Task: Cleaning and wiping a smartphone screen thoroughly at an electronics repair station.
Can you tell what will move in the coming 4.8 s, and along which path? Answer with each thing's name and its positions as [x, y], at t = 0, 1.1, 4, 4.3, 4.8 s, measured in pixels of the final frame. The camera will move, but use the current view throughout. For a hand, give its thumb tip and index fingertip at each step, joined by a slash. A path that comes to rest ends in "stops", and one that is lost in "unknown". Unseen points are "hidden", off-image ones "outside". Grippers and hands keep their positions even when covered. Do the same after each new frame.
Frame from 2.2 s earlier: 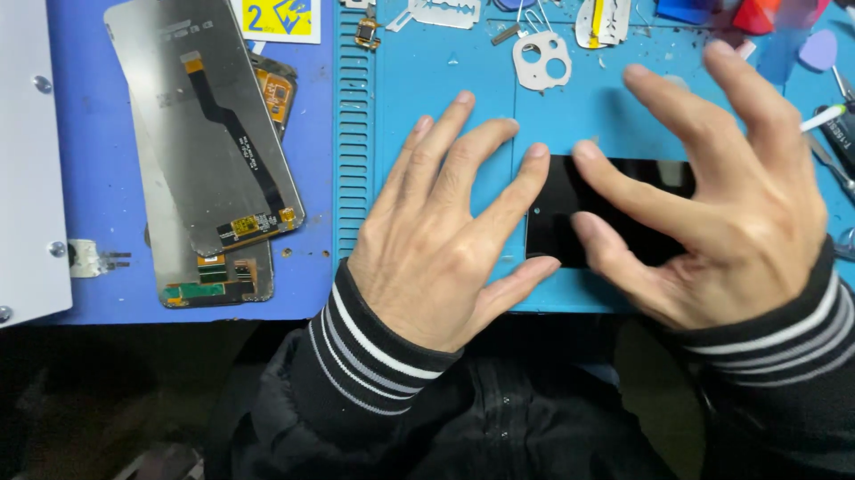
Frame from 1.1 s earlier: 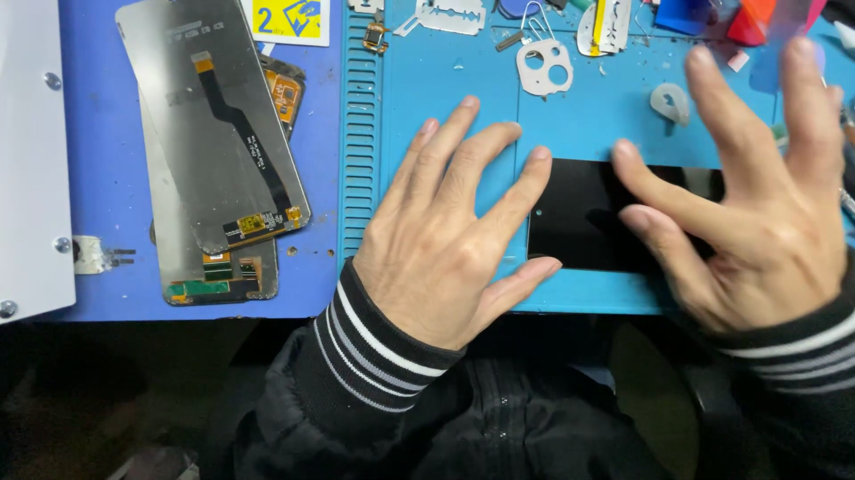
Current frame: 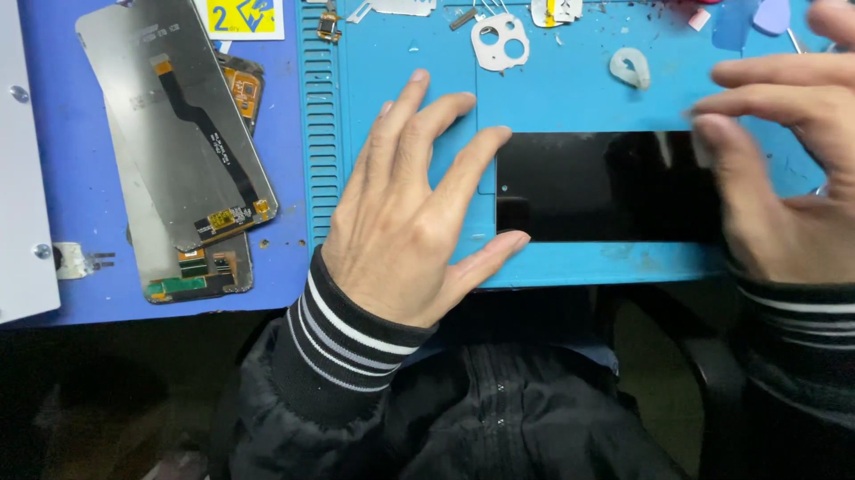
black smartphone display panel with silver back: [612, 187] [651, 187] [503, 156] stops
left hand: [528, 228]/[497, 136] [618, 249]/[622, 139] [432, 209]/[416, 193] [509, 137]/[504, 141] [471, 164]/[462, 132]
right hand: [714, 110]/[709, 101] [850, 155]/outside [737, 318]/[732, 326] [754, 262]/[743, 268] outside

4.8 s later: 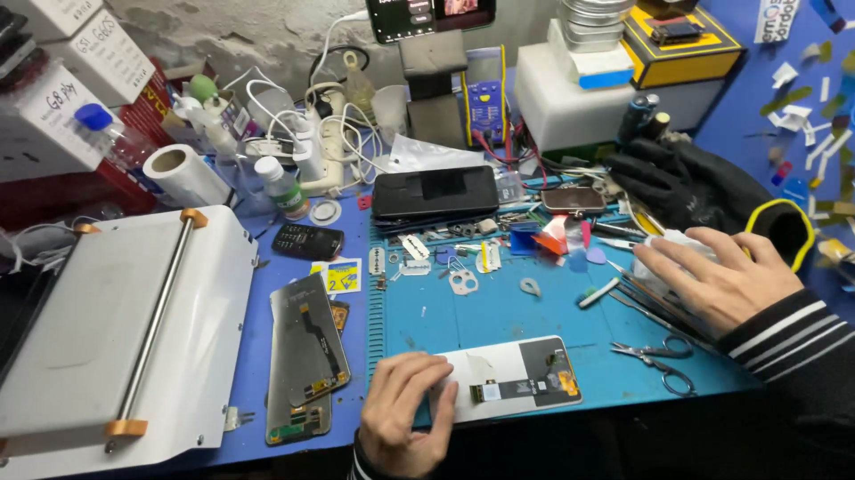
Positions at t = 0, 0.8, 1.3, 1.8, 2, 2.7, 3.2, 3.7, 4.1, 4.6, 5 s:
white cleaning cloth: [672, 260] [533, 379] [477, 416] [417, 435] [377, 434] [317, 436] [333, 362] [390, 389] [427, 407] [401, 364] [424, 351]
clear plastic spray bottle: [238, 171] [238, 171] [238, 171] [238, 171] [238, 171] [197, 154] [587, 388] outside [546, 478] [553, 462] [490, 468]
left hand: [453, 380]/[448, 366] [509, 431]/[470, 340] [482, 411]/[447, 374] [393, 472]/[391, 387] [332, 439]/[345, 411] outside/[302, 464] [300, 410]/[253, 354] [347, 408]/[348, 402] [355, 412]/[389, 411] [367, 364]/[356, 358] [424, 383]/[400, 358]
right hand: [683, 275]/[643, 245] [544, 371]/[534, 320] [499, 406]/[479, 409] [445, 412]/[468, 419] [391, 378]/[384, 365] [173, 132]/[173, 102] [550, 261]/[558, 300] outside outside/[444, 441] [480, 457]/[473, 364] [434, 465]/[443, 336]

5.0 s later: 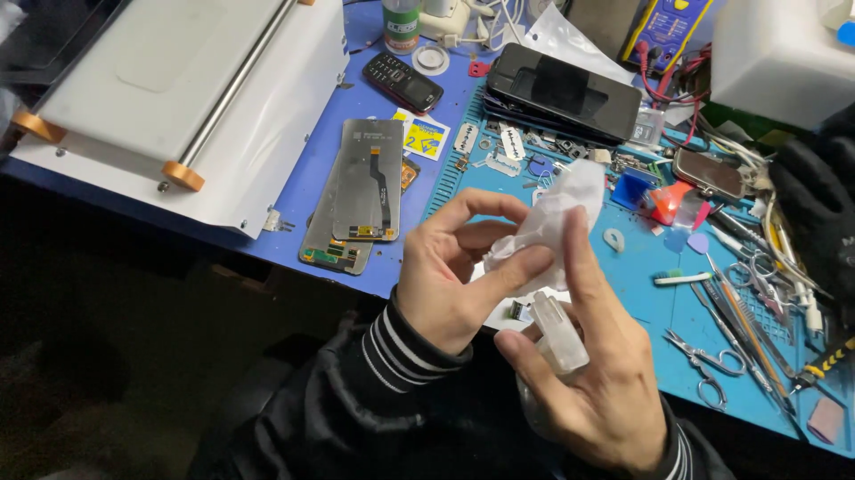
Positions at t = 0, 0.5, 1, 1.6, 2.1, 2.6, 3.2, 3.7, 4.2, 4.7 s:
white cleaning cloth: [550, 229] [536, 241] [507, 250] [531, 278] [442, 238] [399, 244] [364, 247] [334, 243] [333, 239] [508, 287]
clear plastic spray bottle: [550, 367] [581, 375] [580, 377] [582, 343] [518, 413] [457, 342] [531, 89] outside outside outside
left hand: [549, 258]/[527, 224] [542, 253]/[504, 209] [539, 247]/[489, 229] [549, 314]/[529, 231] [448, 237]/[443, 223] [397, 249]/[392, 248] [361, 247]/[359, 242] [331, 241]/[333, 236] [332, 235]/[334, 231] [509, 296]/[469, 265]
right hand: [509, 339]/[582, 222] [545, 337]/[543, 254] [538, 342]/[585, 221] [554, 307]/[559, 290] [525, 383]/[481, 388] [451, 298]/[422, 292] [536, 31]/[494, 12] outside outside [514, 285]/[514, 251]

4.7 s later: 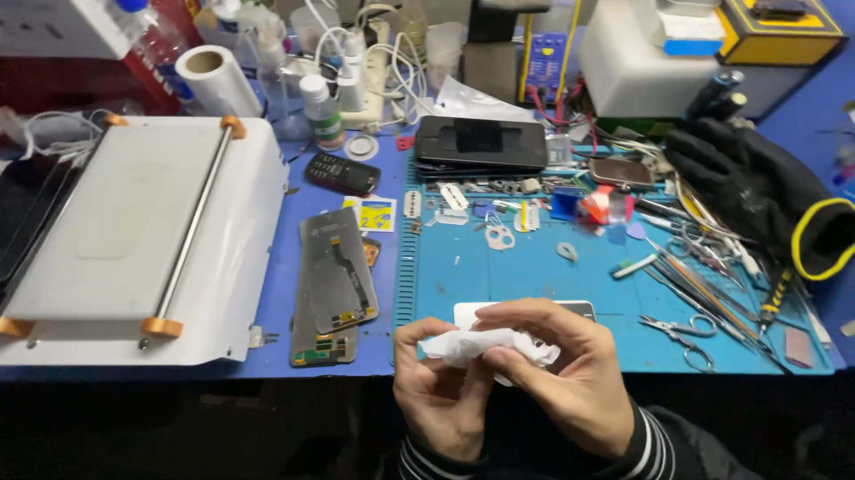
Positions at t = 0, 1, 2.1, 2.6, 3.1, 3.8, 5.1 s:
black smartphone display panel with silver back: [525, 327] [574, 367] [594, 347] [586, 358] [580, 348] stops
white cleaning cloth: [488, 349] [741, 348] [743, 355] [738, 353] [694, 369] [600, 350] [585, 322]
left hand: [491, 357]/[449, 333] [601, 404]/[556, 326] [602, 354]/[608, 365] [592, 391]/[566, 312] [584, 388]/[541, 289] [561, 386]/[518, 285] [562, 381]/[520, 290]
right hand: [491, 351]/[484, 318] [759, 324]/[779, 326] [758, 328]/[779, 333] [753, 329]/[779, 327] [696, 369]/[682, 354] [600, 400]/[587, 358] [566, 379]/[552, 333]

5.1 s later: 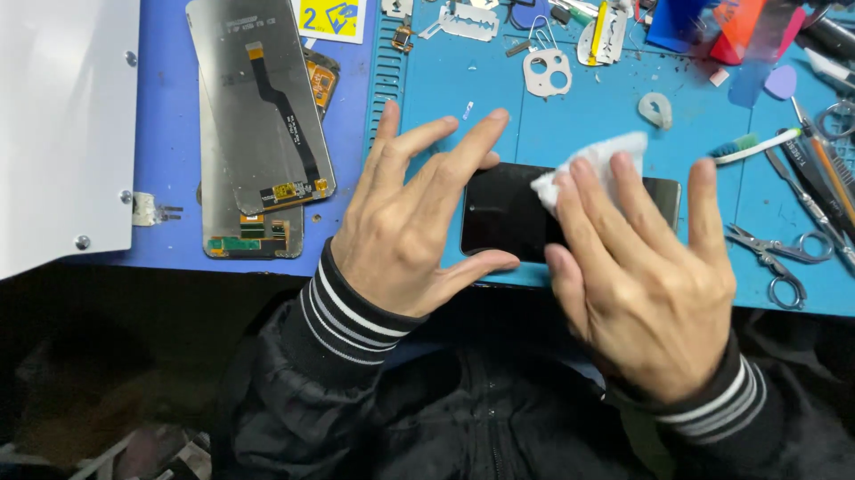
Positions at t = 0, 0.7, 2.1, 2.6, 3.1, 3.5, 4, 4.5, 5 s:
white cleaning cloth: [590, 176] [565, 177] [504, 212] [509, 210] [548, 214] [521, 228] [552, 209] [517, 169] [508, 172]
left hand: [534, 262]/[488, 123] [530, 318]/[487, 126] [439, 229]/[360, 95] [441, 232]/[363, 97] [430, 186]/[428, 120] [434, 181]/[429, 118] [436, 186]/[433, 129] [432, 182]/[432, 113] [430, 181]/[429, 110]
right hand: [540, 259]/[534, 190] [536, 254]/[509, 196] [500, 264]/[464, 214] [501, 259]/[470, 207] [530, 271]/[500, 223] [530, 274]/[495, 230] [539, 255]/[512, 210] [487, 240]/[468, 189] [475, 253]/[459, 197]

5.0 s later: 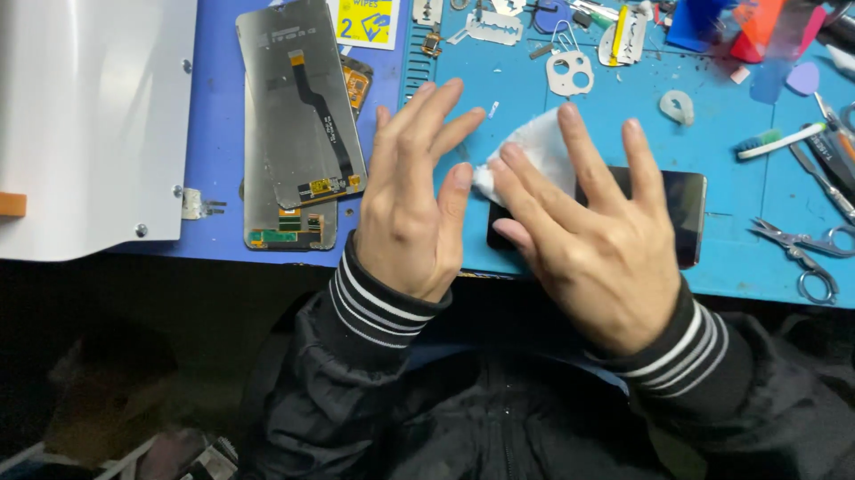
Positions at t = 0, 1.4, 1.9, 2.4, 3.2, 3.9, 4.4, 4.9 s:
white cleaning cloth: [532, 160] [541, 171] [565, 219] [658, 160] [693, 176] [657, 214] [556, 167] [532, 167]
left hand: [459, 167]/[458, 101] [466, 171]/[476, 116] [479, 175]/[495, 131] [490, 182]/[493, 125] [498, 189]/[497, 135] [501, 195]/[494, 140] [467, 173]/[470, 106] [465, 169]/[466, 98]
right hand: [500, 238]/[485, 185] [514, 259]/[490, 203] [570, 263]/[553, 206] [607, 243]/[594, 186] [650, 251]/[634, 200] [638, 274]/[622, 217] [525, 224]/[511, 179] [503, 257]/[482, 201]

